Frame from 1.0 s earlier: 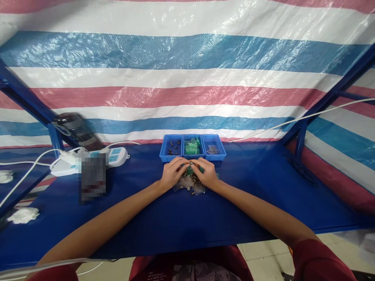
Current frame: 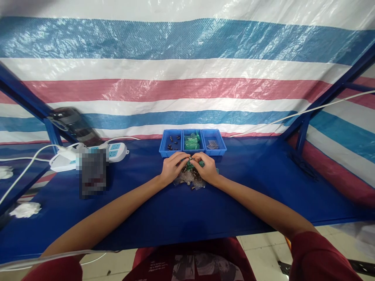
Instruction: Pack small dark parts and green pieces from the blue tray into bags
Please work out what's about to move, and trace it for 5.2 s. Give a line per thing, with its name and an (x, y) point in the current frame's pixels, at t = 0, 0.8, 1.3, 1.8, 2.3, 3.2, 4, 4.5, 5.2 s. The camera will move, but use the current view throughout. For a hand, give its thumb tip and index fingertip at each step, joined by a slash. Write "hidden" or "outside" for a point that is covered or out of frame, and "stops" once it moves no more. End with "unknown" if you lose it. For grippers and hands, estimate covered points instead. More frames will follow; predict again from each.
right hand: (192, 161)/(192, 159) (193, 160)/(192, 158) (194, 159)/(191, 155) (194, 159)/(193, 157) (194, 160)/(194, 159) (193, 160)/(194, 158) (193, 161)/(194, 159) (194, 159)/(195, 162) (199, 157)/(196, 164)

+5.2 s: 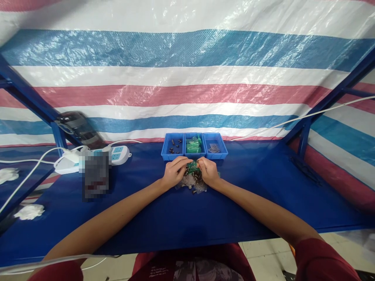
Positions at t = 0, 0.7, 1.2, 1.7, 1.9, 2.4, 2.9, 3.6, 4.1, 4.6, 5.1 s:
right hand: (201, 160)/(198, 168) (200, 162)/(200, 171) (197, 162)/(196, 166) (195, 163)/(195, 163) (195, 164)/(194, 164) (195, 163)/(194, 163) (196, 163)/(194, 161) (194, 165)/(192, 162) (200, 161)/(192, 157) (196, 163)/(194, 166) (196, 163)/(192, 159)

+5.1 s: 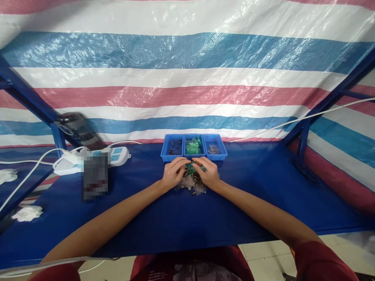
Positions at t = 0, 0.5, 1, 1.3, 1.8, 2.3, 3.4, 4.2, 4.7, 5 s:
right hand: (195, 164)/(192, 160) (195, 164)/(192, 159) (195, 165)/(191, 161) (194, 165)/(190, 161) (193, 166)/(192, 165) (193, 166)/(193, 165) (198, 164)/(192, 164) (191, 168)/(196, 167) (195, 165)/(192, 165) (191, 168)/(193, 166)

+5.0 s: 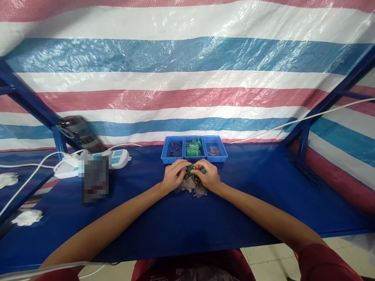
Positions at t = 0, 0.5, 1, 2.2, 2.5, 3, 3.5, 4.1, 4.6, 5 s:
left hand: (185, 168)/(191, 165) (185, 167)/(192, 165) (185, 168)/(192, 165) (185, 168)/(191, 165) (185, 167)/(192, 165) (185, 167)/(192, 165) (185, 168)/(192, 165) (185, 168)/(192, 165) (191, 171)/(192, 165) (193, 172)/(194, 167)

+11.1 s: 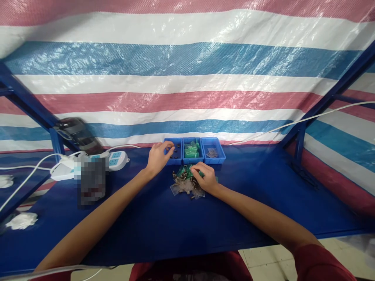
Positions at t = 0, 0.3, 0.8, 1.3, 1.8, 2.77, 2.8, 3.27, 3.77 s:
small dark part: hidden hidden hidden hidden hidden (198, 192) (198, 192) (194, 175) (190, 168)
left hand: (174, 148)/(174, 147) (172, 146)/(174, 144) (176, 174)/(180, 166) (175, 182)/(183, 172) (172, 175)/(180, 174) (192, 205)/(193, 201) (192, 204)/(193, 201) (193, 182)/(195, 183) (188, 171)/(188, 166)

